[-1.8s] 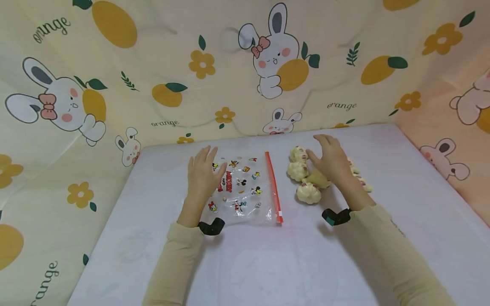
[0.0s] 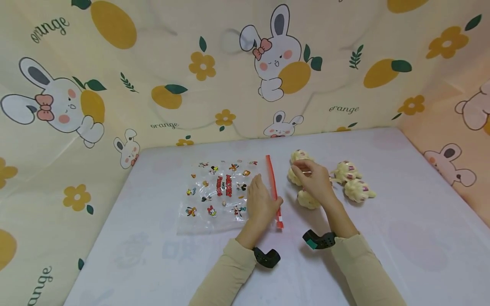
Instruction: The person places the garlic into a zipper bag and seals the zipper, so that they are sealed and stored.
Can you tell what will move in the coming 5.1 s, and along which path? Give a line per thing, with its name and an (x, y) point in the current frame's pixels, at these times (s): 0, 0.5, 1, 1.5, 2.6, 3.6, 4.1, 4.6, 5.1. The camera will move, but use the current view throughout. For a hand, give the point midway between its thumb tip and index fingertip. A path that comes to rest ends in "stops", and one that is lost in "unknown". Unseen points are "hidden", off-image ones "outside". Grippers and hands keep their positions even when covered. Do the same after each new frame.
clear cartoon-printed zipper bag with red seal: (230, 195) (229, 193) (229, 186) (227, 183) (230, 180) (234, 175) stops
left hand: (274, 186) (269, 180) (263, 174) (254, 169) (252, 164) (236, 156) (235, 158) (242, 164) (239, 161)
right hand: (297, 165) (293, 171) (287, 176) (280, 179) (281, 177) stops

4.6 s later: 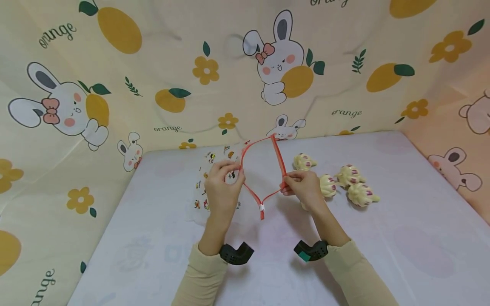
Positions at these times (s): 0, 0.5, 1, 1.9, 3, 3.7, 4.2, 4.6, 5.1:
cream garlic bulb with purple marks: (313, 202) (313, 202) (313, 202) (313, 202) (313, 202) (309, 200) (295, 203) stops
left hand: (245, 167) (242, 164) (238, 160) (241, 156) stops
right hand: (288, 178) (287, 178) (283, 179) (297, 180) (313, 193) (313, 197) (305, 202) (304, 202) (302, 204)

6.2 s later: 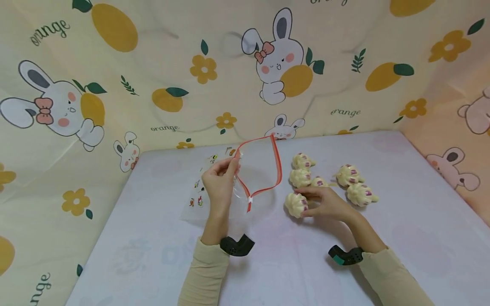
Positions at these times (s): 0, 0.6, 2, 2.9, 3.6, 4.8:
cream garlic bulb with purple marks: (296, 205) (294, 192) (290, 174) (283, 169) (278, 171) hidden
right hand: (302, 202) (301, 190) (298, 173) (292, 169) (288, 170) (285, 171)

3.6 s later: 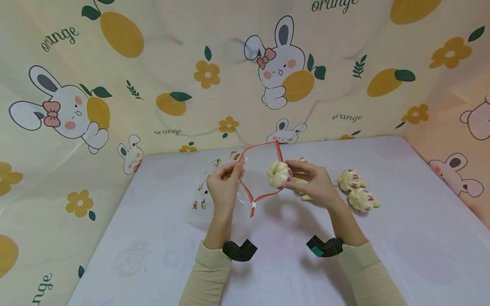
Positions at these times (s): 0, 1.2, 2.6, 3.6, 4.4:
right hand: (289, 174) (287, 175) (306, 180) (314, 182) (318, 182)

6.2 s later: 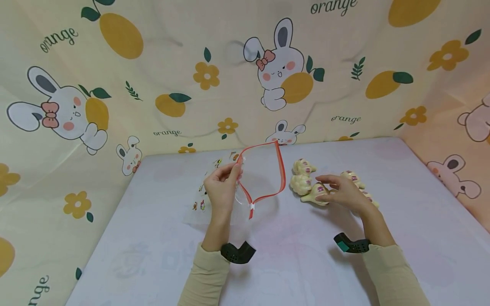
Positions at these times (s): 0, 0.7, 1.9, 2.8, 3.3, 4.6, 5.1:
cream garlic bulb with purple marks: (318, 195) (319, 195) (318, 194) (319, 191) (318, 188) (307, 177) (307, 174)
right hand: (320, 189) (320, 191) (321, 190) (322, 188) (323, 185) (313, 174) (313, 171)

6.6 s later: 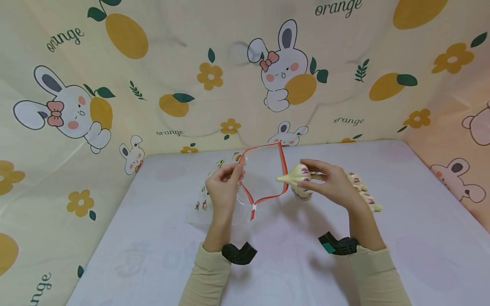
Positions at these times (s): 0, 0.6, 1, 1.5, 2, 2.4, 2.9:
cream garlic bulb with purple marks: (298, 175) (295, 173) (293, 172) (287, 176) (283, 179) (281, 180) (260, 189)
right hand: (304, 172) (300, 171) (298, 171) (293, 174) (288, 178) stops

